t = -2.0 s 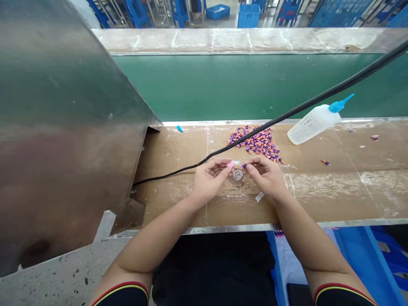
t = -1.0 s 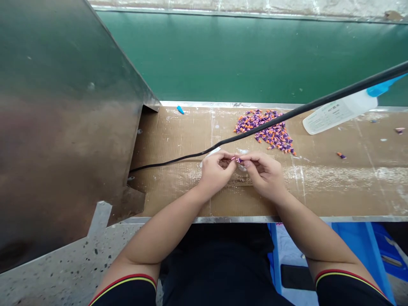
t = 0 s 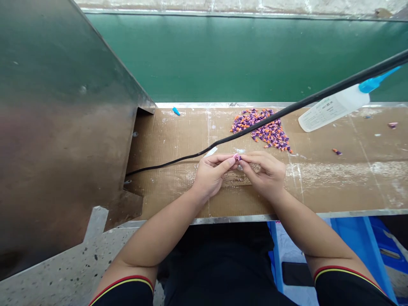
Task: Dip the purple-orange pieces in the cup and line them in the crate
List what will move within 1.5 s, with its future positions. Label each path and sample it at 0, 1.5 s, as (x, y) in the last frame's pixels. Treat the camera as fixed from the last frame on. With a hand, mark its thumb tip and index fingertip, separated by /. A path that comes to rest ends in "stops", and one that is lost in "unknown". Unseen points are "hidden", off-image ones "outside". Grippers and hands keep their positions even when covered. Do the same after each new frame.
purple-orange piece: (238, 158) (271, 143)
small pink piece: (236, 157) (269, 144)
right hand: (240, 160)/(236, 159) (270, 147)/(268, 146)

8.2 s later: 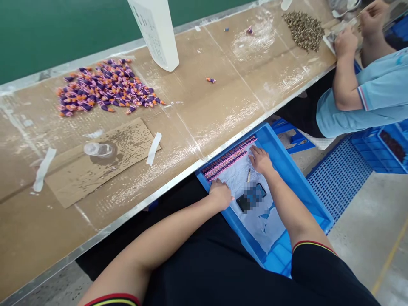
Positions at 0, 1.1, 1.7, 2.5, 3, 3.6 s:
right hand: (249, 155)/(249, 149) (246, 156)/(247, 149) (246, 157)/(246, 150) (252, 205)/(240, 194) (251, 204)/(238, 194) (255, 206)/(240, 193)

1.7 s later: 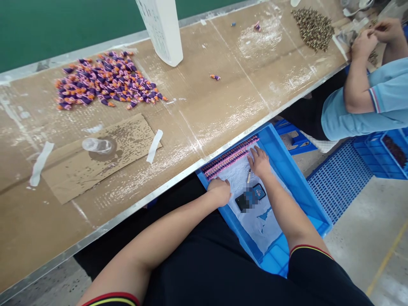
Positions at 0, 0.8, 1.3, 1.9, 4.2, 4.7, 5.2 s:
purple-orange piece: hidden hidden hidden hidden (88, 93) (77, 133) (68, 148)
left hand: (229, 194)/(225, 181) (231, 197)/(228, 189) (232, 197)/(227, 189) (233, 197)/(231, 193) unknown
right hand: (248, 157)/(248, 150) (251, 206)/(240, 194) (251, 205)/(238, 194) (254, 207)/(240, 193) (77, 91)/(90, 88) (63, 136)/(85, 131) (68, 145)/(71, 152)

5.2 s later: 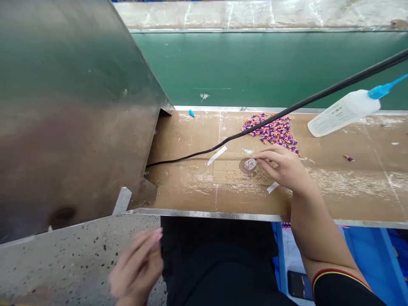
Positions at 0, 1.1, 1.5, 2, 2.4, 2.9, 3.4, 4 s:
purple-orange piece: (254, 159) (252, 158) (250, 157) (253, 156) (249, 158) (244, 156) (244, 157) (274, 144)
small pink piece: hidden (240, 156) (240, 157) (243, 156) (238, 153) (240, 155) (242, 157) (270, 142)
right hand: (259, 159)/(252, 161) (256, 157)/(252, 158) (251, 155)/(249, 157) (254, 155)/(252, 156) (250, 159)/(249, 157) (245, 159)/(242, 157) (244, 161)/(243, 160) (274, 150)/(272, 147)

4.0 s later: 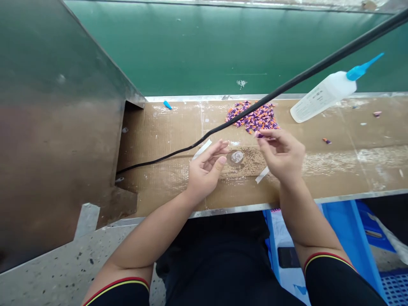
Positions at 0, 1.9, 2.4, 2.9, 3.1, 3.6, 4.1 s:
right hand: (260, 142)/(258, 138) (309, 196)/(312, 196) (301, 251)/(295, 237) (296, 264)/(286, 242) (296, 264)/(285, 242) (299, 270)/(289, 246) (298, 263)/(286, 240)

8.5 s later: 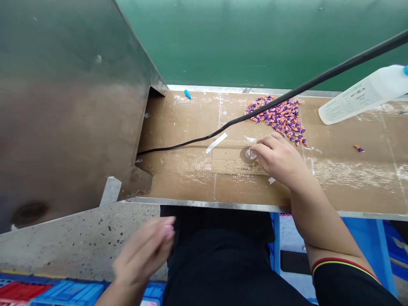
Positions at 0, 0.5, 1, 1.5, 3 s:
purple-orange piece: (251, 151) (255, 152) (256, 147) (251, 148) (255, 144)
small pink piece: hidden (250, 153) (248, 144) (241, 145) (254, 141)
right hand: (257, 149)/(250, 154) (256, 149)/(251, 152) (257, 147)/(254, 148) (251, 151)/(248, 149) (260, 147)/(259, 143)

